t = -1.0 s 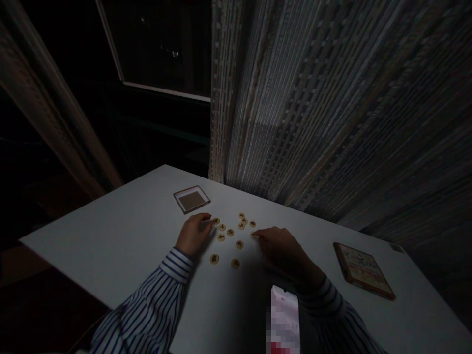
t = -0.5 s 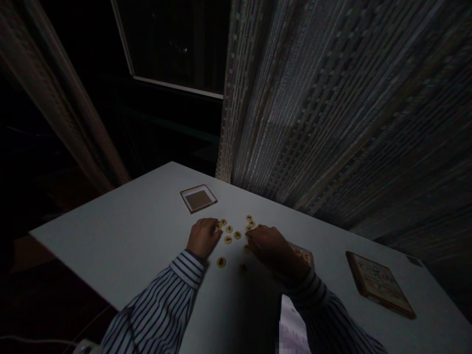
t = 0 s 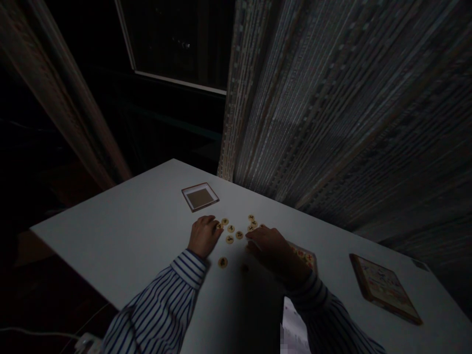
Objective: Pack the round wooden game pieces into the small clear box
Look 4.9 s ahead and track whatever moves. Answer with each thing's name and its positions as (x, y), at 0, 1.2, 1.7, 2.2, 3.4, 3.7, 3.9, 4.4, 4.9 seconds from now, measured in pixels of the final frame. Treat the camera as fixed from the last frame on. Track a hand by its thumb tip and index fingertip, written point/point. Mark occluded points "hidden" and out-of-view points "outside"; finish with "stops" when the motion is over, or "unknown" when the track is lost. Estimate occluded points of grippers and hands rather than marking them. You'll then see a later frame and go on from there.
round wooden game piece: (220, 226) (221, 226) (233, 234) (261, 241) (284, 257) (285, 257) (284, 256) stops
left hand: (221, 228)/(220, 225) (225, 230)/(222, 221) (238, 239)/(233, 230) (265, 249)/(262, 235) (283, 265)/(284, 256) (280, 257)/(283, 258) (285, 258)/(281, 255) (283, 257)/(281, 248) (284, 255)/(279, 250)
right hand: (251, 244)/(245, 238) (269, 255)/(261, 246) (283, 258)/(274, 247) (292, 260)/(283, 251) (291, 261)/(283, 259) (293, 259)/(285, 258) (290, 258)/(282, 259) (290, 258)/(283, 252) (288, 258)/(281, 251)

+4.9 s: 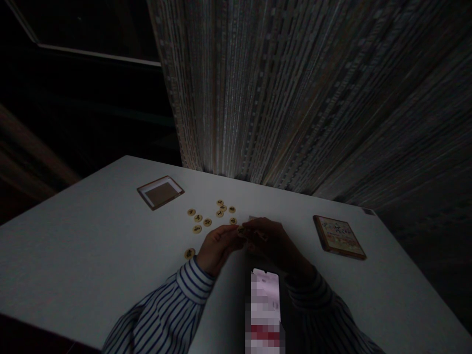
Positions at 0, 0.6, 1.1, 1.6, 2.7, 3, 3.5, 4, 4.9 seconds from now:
right hand: (245, 234)/(239, 229) (244, 235)/(238, 234) (243, 238)/(239, 230) (246, 235)/(243, 231) (249, 243)/(252, 242) (250, 242)/(254, 244) (251, 245)/(254, 249) (250, 246)/(251, 249) (262, 226)/(263, 231)

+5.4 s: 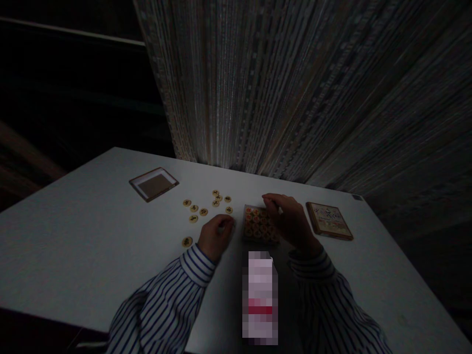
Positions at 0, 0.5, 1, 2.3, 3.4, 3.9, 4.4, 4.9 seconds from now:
round wooden game piece: (187, 203) (187, 203) (187, 203) (187, 203) (187, 203) (186, 203) (184, 203) (179, 197)
left hand: (231, 222)/(233, 221) (228, 220)/(229, 214) (222, 215)/(221, 210) (204, 207)/(201, 204) (180, 200)/(179, 194) (185, 206)/(187, 196) (186, 204)/(187, 196) (182, 200)/(178, 191)
right hand: (267, 201)/(261, 200) (254, 197)/(246, 191) (252, 199)/(244, 198) (260, 193)/(256, 194) (241, 200)/(235, 204) (223, 203)/(218, 204) (221, 209)/(215, 209) (226, 212)/(220, 211)

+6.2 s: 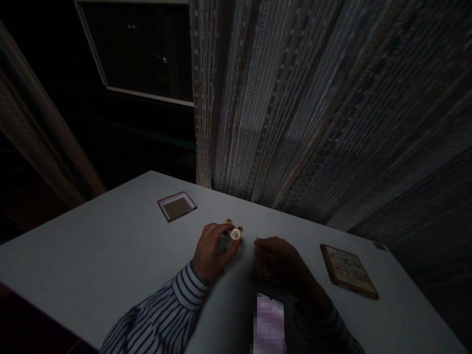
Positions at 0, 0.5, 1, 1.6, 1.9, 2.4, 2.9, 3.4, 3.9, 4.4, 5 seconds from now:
round wooden game piece: (235, 234) (255, 247) (259, 250) (257, 251) stops
left hand: (236, 240)/(234, 228) (255, 251)/(254, 241) (256, 256)/(257, 246) (254, 251)/(254, 247) (253, 249)/(251, 244) (256, 251)/(254, 248) (258, 255)/(254, 251) (255, 253)/(252, 250) (256, 253)/(254, 248) (255, 252)/(253, 251) (254, 249)/(253, 250)
right hand: (260, 250)/(254, 248) (269, 247)/(264, 247) (264, 250)/(259, 251) (262, 252)/(255, 252) (260, 250)/(254, 253) (262, 252)/(255, 251) (259, 252)/(255, 251) (259, 253)/(253, 247) (261, 250)/(254, 247) (258, 250)/(253, 253) (258, 253)/(252, 248)

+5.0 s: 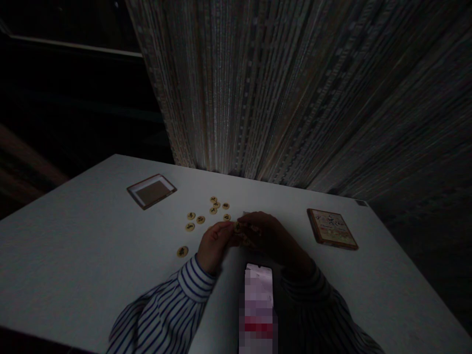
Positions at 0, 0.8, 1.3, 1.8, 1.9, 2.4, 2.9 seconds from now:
right hand: (242, 229)/(236, 224) (242, 237)/(234, 225) (254, 229)/(248, 218) (251, 226)/(246, 216) (250, 226)/(245, 215) (253, 228)/(247, 219) (253, 229)/(246, 223)

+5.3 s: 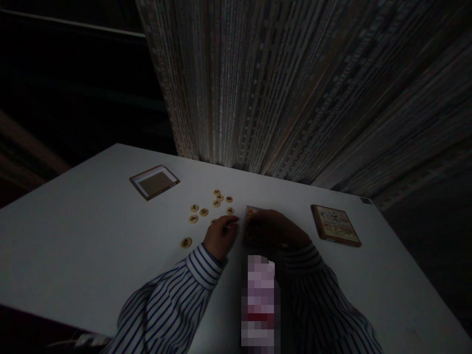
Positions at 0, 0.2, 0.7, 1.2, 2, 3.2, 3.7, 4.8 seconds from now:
left hand: (235, 224)/(238, 220) (235, 224)/(238, 220) (235, 224)/(238, 220) (235, 223)/(239, 219) (219, 219)/(221, 215) (174, 223)/(177, 217) (179, 193)/(180, 190) (190, 206)/(195, 200)
right hand: (253, 227)/(247, 229) (253, 227)/(247, 228) (253, 226)/(249, 227) (266, 202)/(262, 202) (289, 236)/(283, 230) (282, 233)/(278, 227) (272, 225)/(264, 221) (226, 211)/(221, 206)

